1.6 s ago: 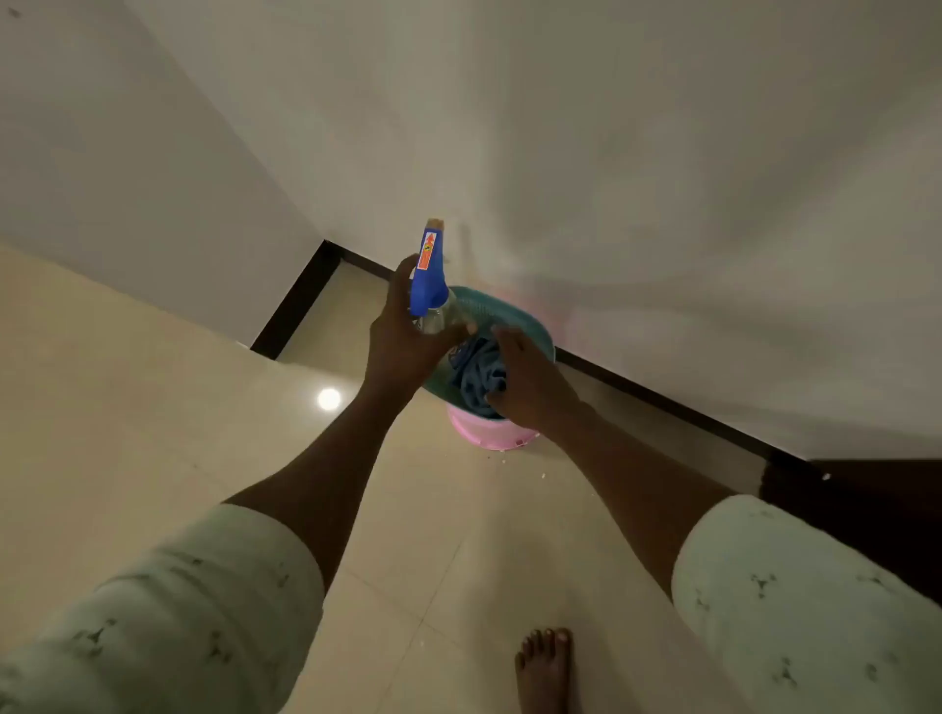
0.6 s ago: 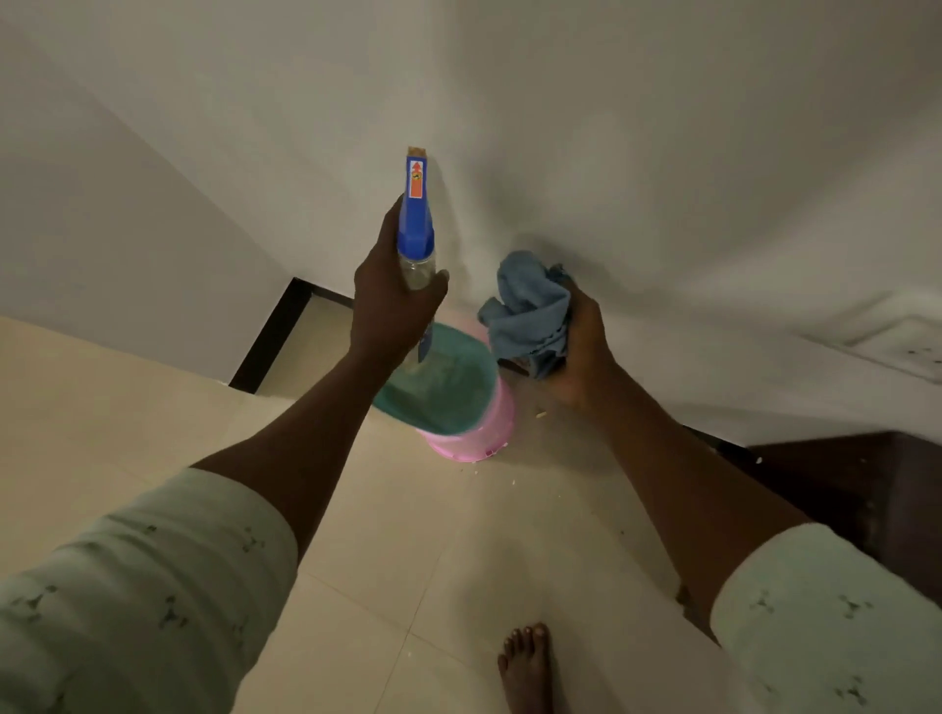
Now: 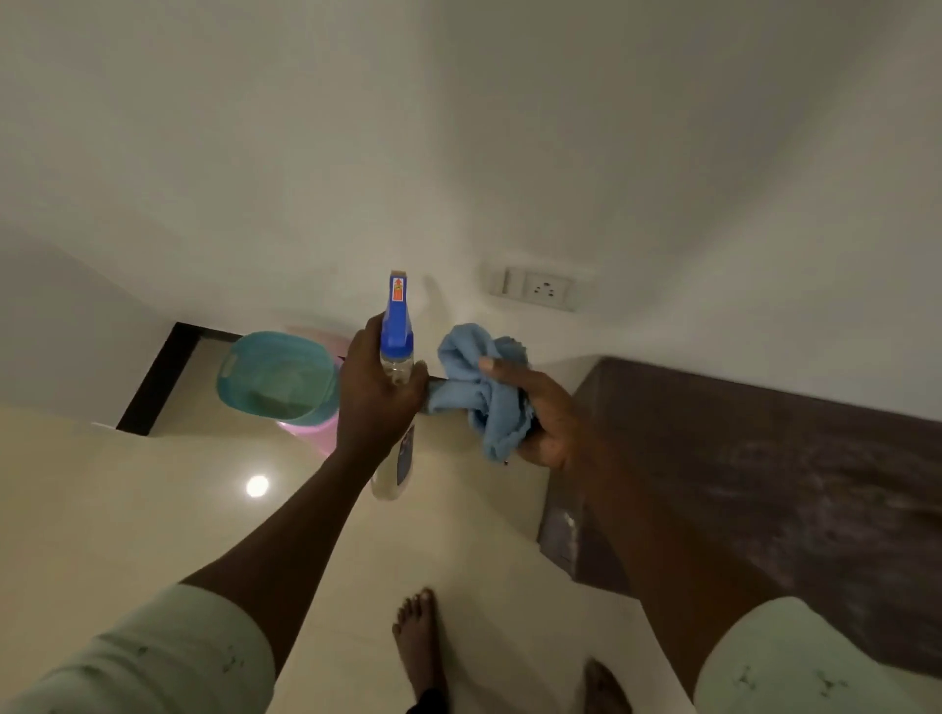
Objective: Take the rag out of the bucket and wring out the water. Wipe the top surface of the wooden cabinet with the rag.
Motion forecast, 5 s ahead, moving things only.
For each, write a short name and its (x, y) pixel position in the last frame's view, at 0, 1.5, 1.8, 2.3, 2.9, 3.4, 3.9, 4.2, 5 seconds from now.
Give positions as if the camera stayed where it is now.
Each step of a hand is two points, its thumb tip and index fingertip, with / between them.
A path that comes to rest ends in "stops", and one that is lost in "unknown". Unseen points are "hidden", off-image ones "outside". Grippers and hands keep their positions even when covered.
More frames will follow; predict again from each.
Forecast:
clear spray bottle with blue nozzle: (397, 375) (578, 497) (577, 485) (569, 466) (560, 472) (557, 495) (575, 525) (576, 554) (557, 547)
blue rag: (484, 389) (693, 406) (661, 412) (622, 380) (661, 393) (680, 397) (734, 407) (703, 428) (611, 499)
left hand: (426, 363)/(408, 328) (634, 438)/(616, 419) (636, 423)/(606, 404) (619, 404)/(601, 391) (616, 407)/(588, 393) (617, 431)/(591, 414) (619, 530)/(602, 502) (619, 569)/(601, 534) (612, 478)/(584, 463)
right hand: (478, 364)/(466, 385) (696, 405)/(703, 383) (665, 434)/(667, 399) (616, 425)/(626, 380) (667, 413)/(671, 377) (694, 414)/(689, 380) (750, 424)/(746, 389) (715, 448)/(714, 408) (619, 542)/(618, 496)

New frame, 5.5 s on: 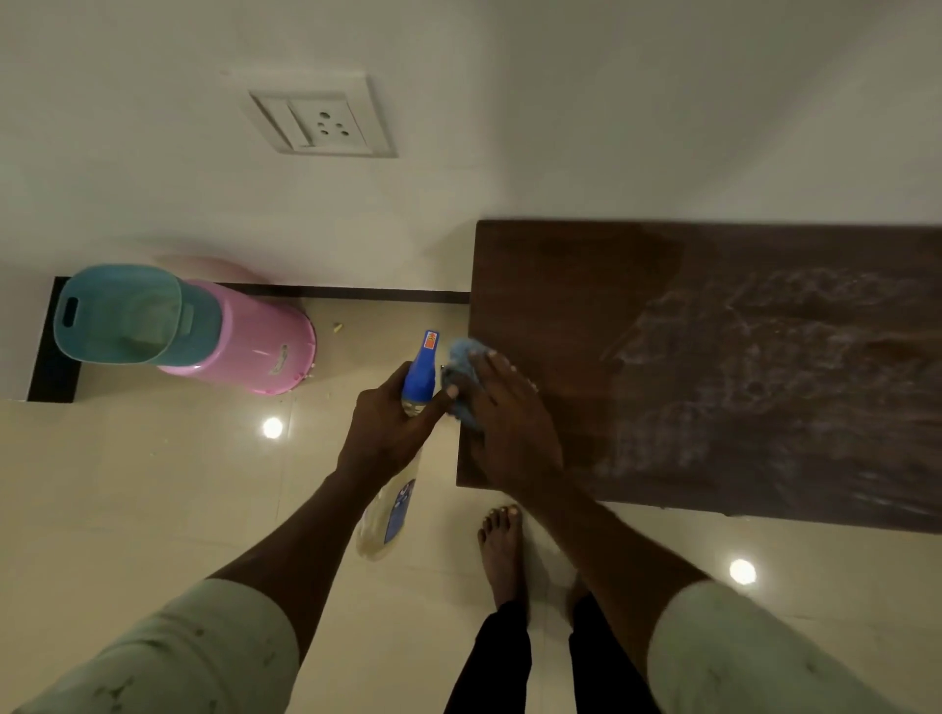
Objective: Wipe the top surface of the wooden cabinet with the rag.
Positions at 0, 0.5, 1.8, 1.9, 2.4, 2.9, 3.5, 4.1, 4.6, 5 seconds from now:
clear spray bottle with blue nozzle: (397, 480) (413, 499) (490, 566) (503, 559) (687, 447) (641, 540) (583, 437) (558, 442) (562, 417) (555, 437)
blue rag: (465, 375) (467, 411) (542, 447) (574, 448) (869, 287) (876, 274) (667, 342) (648, 291) (626, 249) (610, 275)
left hand: (452, 388)/(433, 371) (468, 410)/(449, 394) (542, 466)/(520, 444) (562, 461)/(543, 438) (762, 331)/(733, 344) (717, 444)/(686, 439) (667, 342)/(640, 349) (641, 346)/(615, 350) (639, 326)/(620, 339) (632, 343)/(618, 350)
right hand: (471, 424)/(465, 371) (472, 463)/(465, 411) (559, 496)/(548, 452) (588, 481)/(582, 438) (869, 316)/(900, 261) (886, 301)/(909, 248) (674, 375)/(668, 330) (665, 326)/(663, 275) (642, 274)/(642, 228) (616, 314)/(613, 274)

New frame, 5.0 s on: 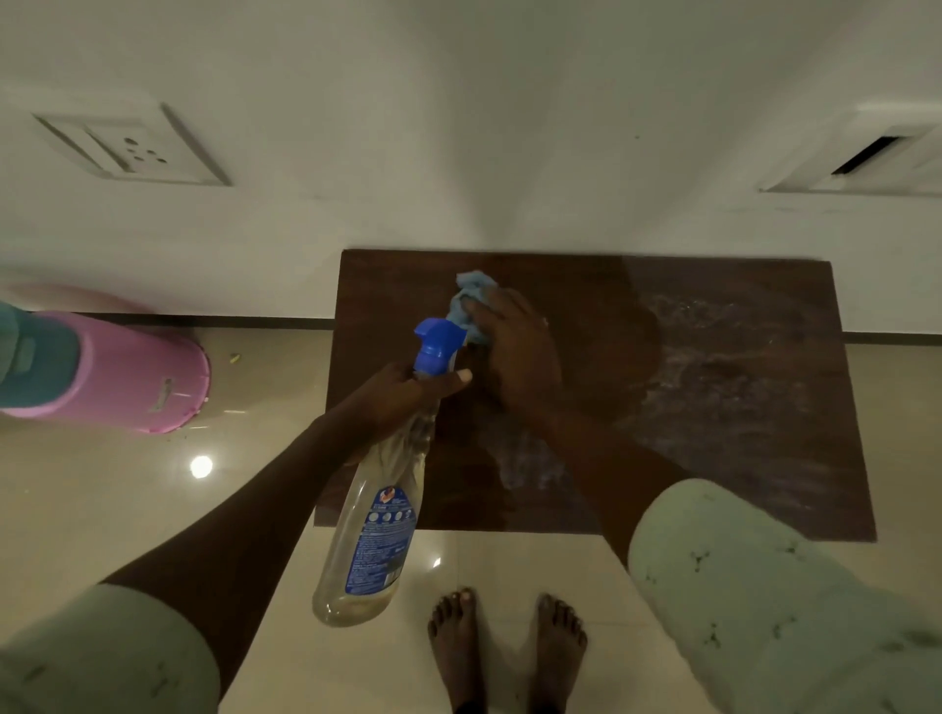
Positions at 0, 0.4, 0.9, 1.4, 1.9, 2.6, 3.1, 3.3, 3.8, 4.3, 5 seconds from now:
clear spray bottle with blue nozzle: (391, 471) (369, 503) (378, 560) (408, 594) (439, 593) (603, 454) (634, 486) (620, 539) (586, 421) (561, 412) (549, 433)
blue rag: (469, 305) (526, 339) (538, 385) (536, 468) (526, 516) (841, 329) (874, 291) (889, 271) (708, 277) (656, 270) (696, 325)
left hand: (467, 372)/(459, 380) (438, 393)/(433, 399) (452, 449)/(443, 447) (482, 481)/(471, 492) (519, 482)/(506, 491) (696, 343)/(657, 355) (722, 382)/(704, 364) (706, 438)/(687, 420) (669, 330)/(633, 341) (639, 321)/(610, 330) (638, 341)/(606, 353)
right hand: (477, 342)/(472, 303) (529, 373)/(532, 333) (546, 424)/(544, 379) (550, 511)/(543, 461) (550, 552)/(529, 509) (860, 351)/(830, 339) (891, 303)/(873, 298) (909, 285)/(877, 281) (711, 281)/(719, 259) (656, 285)/(659, 267) (717, 314)/(744, 293)

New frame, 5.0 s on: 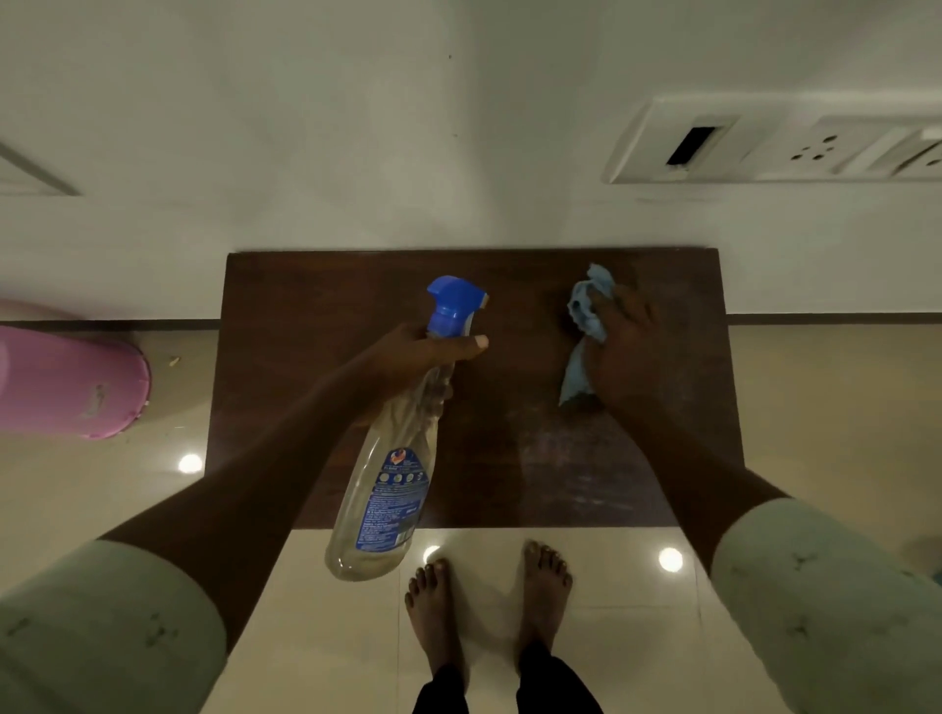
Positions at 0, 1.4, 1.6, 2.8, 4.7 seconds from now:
clear spray bottle with blue nozzle: (405, 433) (405, 507) (402, 493) (468, 493) (551, 483)
blue rag: (586, 317) (580, 457) (509, 382) (569, 413) (638, 369)
left hand: (486, 340)/(472, 350) (482, 410)/(475, 420) (475, 396)/(472, 407) (542, 394)/(525, 399) (656, 408)/(625, 406)
right hand: (602, 306)/(631, 283) (576, 470)/(589, 433) (504, 413)/(517, 370) (594, 413)/(592, 381) (652, 386)/(646, 341)

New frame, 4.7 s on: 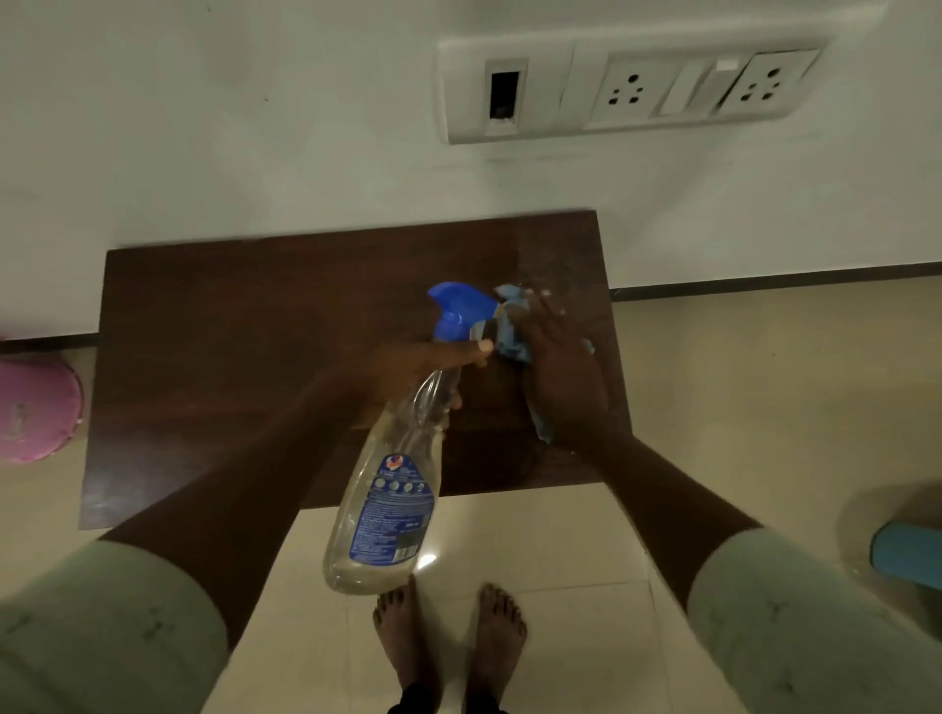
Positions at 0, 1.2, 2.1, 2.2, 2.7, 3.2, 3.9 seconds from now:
clear spray bottle with blue nozzle: (405, 442) (358, 421) (304, 441) (307, 445) (342, 435) (375, 442) (379, 486)
blue rag: (514, 330) (469, 251) (414, 307) (496, 282) (535, 262) (550, 247) (561, 375)
left hand: (495, 355)/(489, 363) (435, 333)/(441, 361) (345, 339)/(368, 352) (353, 342)/(378, 357) (393, 337)/(414, 352) (429, 347)/(446, 365) (439, 387)/(455, 406)
right hand: (527, 345)/(521, 302) (467, 272)/(476, 240) (435, 328)/(417, 289) (509, 297)/(504, 259) (546, 273)/(541, 237) (563, 258)/(563, 221) (558, 386)/(565, 359)

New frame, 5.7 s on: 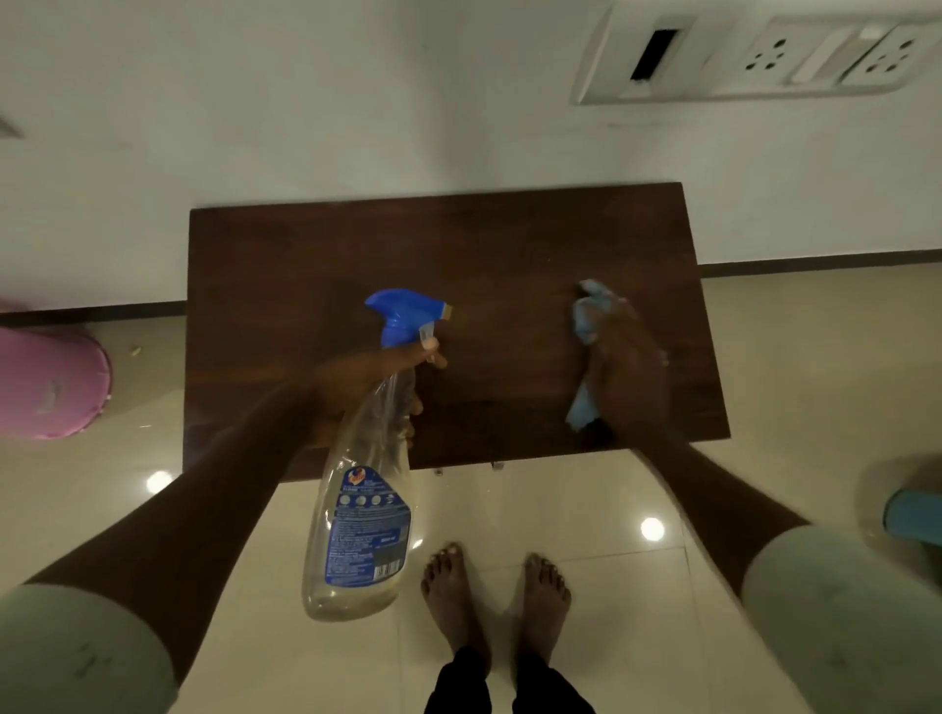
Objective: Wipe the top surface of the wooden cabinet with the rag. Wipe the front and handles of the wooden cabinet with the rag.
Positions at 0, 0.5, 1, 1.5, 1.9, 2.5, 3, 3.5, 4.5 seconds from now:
clear spray bottle with blue nozzle: hidden hidden (340, 675) (259, 708) (351, 613) (386, 563) (384, 566) (367, 561) (360, 563)
blue rag: hidden hidden (650, 488) (514, 524) (495, 512) (503, 496) (499, 496) (436, 473) (445, 476)

